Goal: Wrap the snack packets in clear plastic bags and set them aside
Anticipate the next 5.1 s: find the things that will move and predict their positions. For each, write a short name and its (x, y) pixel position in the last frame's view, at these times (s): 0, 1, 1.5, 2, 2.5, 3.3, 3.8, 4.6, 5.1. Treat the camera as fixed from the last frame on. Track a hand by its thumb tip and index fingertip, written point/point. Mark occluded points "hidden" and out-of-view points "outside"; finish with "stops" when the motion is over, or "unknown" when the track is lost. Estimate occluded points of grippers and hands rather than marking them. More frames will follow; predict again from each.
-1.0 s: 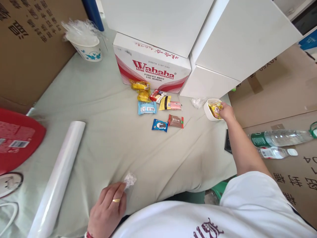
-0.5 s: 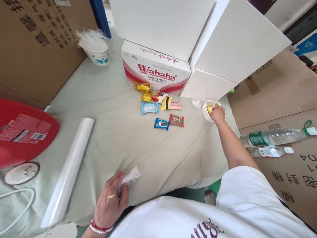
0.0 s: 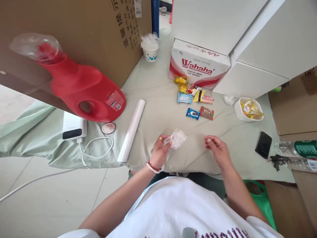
clear plastic bag: (171, 149) (187, 147) (178, 145) (181, 142) (186, 138) (182, 143) (186, 142) (190, 141) (188, 140)
yellow snack packet: (183, 88) (183, 88) (183, 88) (183, 88) (183, 88) (183, 88) (183, 88) (183, 88) (190, 83)
right hand: (208, 138)/(207, 136) (197, 147)/(197, 146) (185, 148)/(188, 141) (208, 146)/(208, 147) (181, 147)/(180, 147) (202, 145)/(201, 143) (203, 144)/(201, 144) (212, 124)/(210, 125) (192, 86)/(192, 85)

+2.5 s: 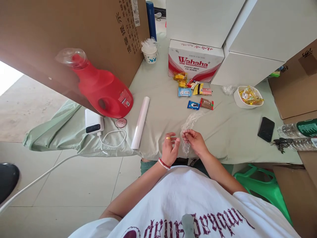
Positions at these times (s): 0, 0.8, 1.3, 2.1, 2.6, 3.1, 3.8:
clear plastic bag: (189, 129) (185, 135) (189, 134) (193, 133) stops
yellow snack packet: (183, 84) (183, 84) (183, 84) (183, 84) (187, 79) (193, 128) (201, 127)
left hand: (182, 140)/(179, 136) (167, 124)/(167, 126) (173, 129)/(179, 124) (179, 131)/(177, 119) (180, 131)/(178, 120) (179, 131)/(177, 120) (181, 135)/(177, 121)
right hand: (183, 133)/(183, 134) (203, 132)/(202, 132) (204, 133)/(202, 133) (211, 113)/(210, 115) (189, 81)/(190, 80) (197, 128)/(198, 121) (203, 125)/(200, 123)

